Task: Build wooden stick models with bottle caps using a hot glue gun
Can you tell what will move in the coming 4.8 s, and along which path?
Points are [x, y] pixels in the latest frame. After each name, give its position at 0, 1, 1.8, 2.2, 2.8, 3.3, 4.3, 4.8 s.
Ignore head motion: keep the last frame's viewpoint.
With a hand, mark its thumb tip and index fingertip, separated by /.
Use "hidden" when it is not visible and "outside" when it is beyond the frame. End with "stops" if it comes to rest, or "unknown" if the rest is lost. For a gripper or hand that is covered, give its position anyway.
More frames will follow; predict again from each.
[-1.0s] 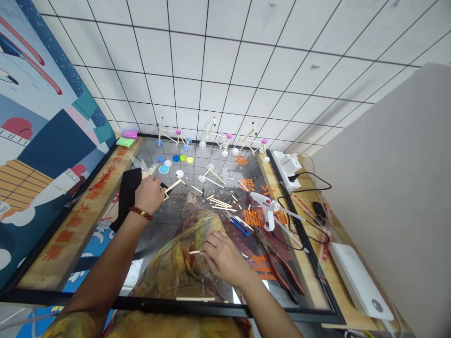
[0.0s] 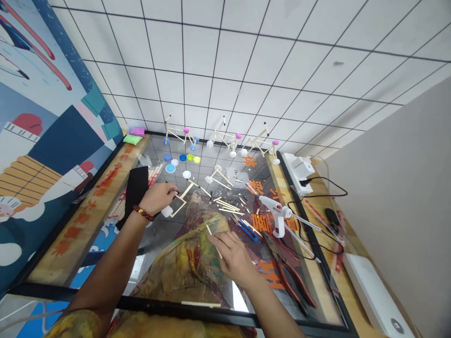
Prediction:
stick fork with handlebar and white cap wheel: [180, 198] [187, 199] [208, 208] [209, 214] [213, 207] [212, 210] [215, 221] [210, 208]
short wooden stick: [212, 237] [224, 240] [225, 219] [222, 221] [222, 226] [226, 225] [227, 225] [222, 227]
left hand: [175, 192]/[177, 193] [187, 201]/[190, 188] [207, 208]/[208, 203] [211, 212]/[215, 212] [211, 211]/[212, 210] [211, 223]/[214, 199] [222, 225]/[222, 228] [212, 214]/[214, 213]
right hand: [224, 251]/[207, 239] [222, 239]/[216, 238] [215, 217]/[216, 223] [215, 223]/[214, 228] [209, 227]/[207, 229] [214, 225]/[212, 224] [217, 221]/[212, 221] [209, 227]/[208, 226]

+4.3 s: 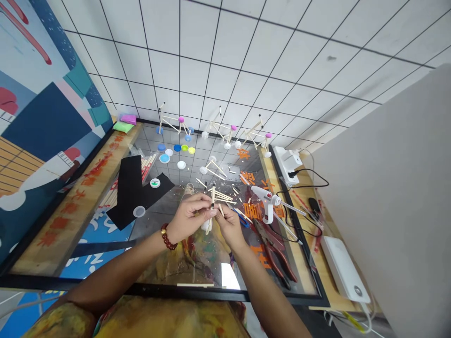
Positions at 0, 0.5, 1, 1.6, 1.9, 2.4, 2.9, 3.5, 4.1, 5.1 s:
stick fork with handlebar and white cap wheel: [211, 208] [206, 196] [204, 200] [205, 207] [209, 212] [204, 204] [194, 193] [188, 194] [191, 189] [193, 197]
short wooden stick: [222, 212] [217, 214] [218, 215] [226, 210] [229, 212] [221, 209] [209, 216] [213, 220] stops
white hot glue gun: [267, 199] [267, 199] [267, 199] [267, 199] [267, 199] [267, 199] [267, 199] [267, 199] [253, 194] [212, 193]
left hand: [218, 211]/[218, 214] [208, 201]/[210, 201] [212, 211]/[209, 192] [208, 199]/[209, 202] [214, 208]/[216, 204] [209, 202]/[216, 200] [195, 185]/[200, 190] [189, 179]/[189, 177] [182, 176]/[180, 167] [180, 183]/[185, 178]
right hand: [213, 209]/[207, 209] [204, 214]/[203, 213] [206, 214]/[203, 213] [216, 207]/[213, 199] [217, 210]/[212, 206] [221, 211]/[217, 202] [212, 216]/[209, 217] [267, 210]/[276, 213] [253, 199]/[255, 193] [211, 196]/[218, 187]

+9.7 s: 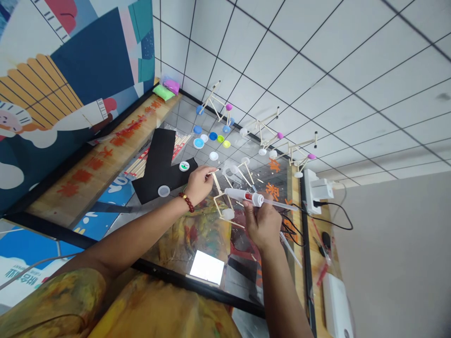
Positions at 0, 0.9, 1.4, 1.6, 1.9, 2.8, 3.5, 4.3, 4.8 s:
short wooden stick: [233, 223] [233, 223] [233, 223] [233, 223] [233, 223] [233, 223] [233, 229] [237, 185] [230, 185]
white hot glue gun: [244, 196] [245, 199] [245, 198] [247, 200] [261, 200] [288, 199] stops

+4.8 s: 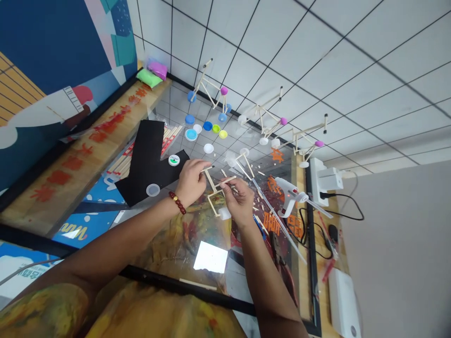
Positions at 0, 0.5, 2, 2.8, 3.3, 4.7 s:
left hand: [199, 175]/[212, 166] [200, 175]/[212, 166] [201, 175]/[213, 167] [201, 174]/[212, 166] [204, 181]/[214, 182] [204, 181]/[214, 181]
right hand: [223, 184]/[221, 186] [222, 185]/[221, 187] [220, 185]/[218, 188] [220, 186]/[219, 189] [222, 185]/[219, 188] [222, 190]/[218, 178]

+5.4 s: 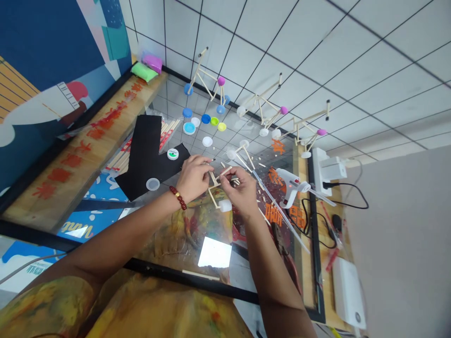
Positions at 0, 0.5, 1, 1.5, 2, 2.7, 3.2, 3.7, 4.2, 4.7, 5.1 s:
left hand: [205, 174]/[215, 174] [205, 175]/[214, 176] [206, 174]/[215, 175] [205, 175]/[214, 175] [206, 174]/[214, 175] [206, 175]/[215, 175] [206, 176]/[216, 173] [204, 172]/[219, 169] [200, 165]/[215, 158] stops
right hand: [222, 176]/[221, 177] [222, 179]/[221, 179] [222, 177]/[222, 177] [221, 178]/[219, 179] [222, 178]/[220, 180] [222, 178]/[221, 180] [221, 179]/[220, 176] [235, 176]/[233, 164] [266, 183]/[260, 180] [262, 199]/[254, 199] [269, 203]/[265, 202]

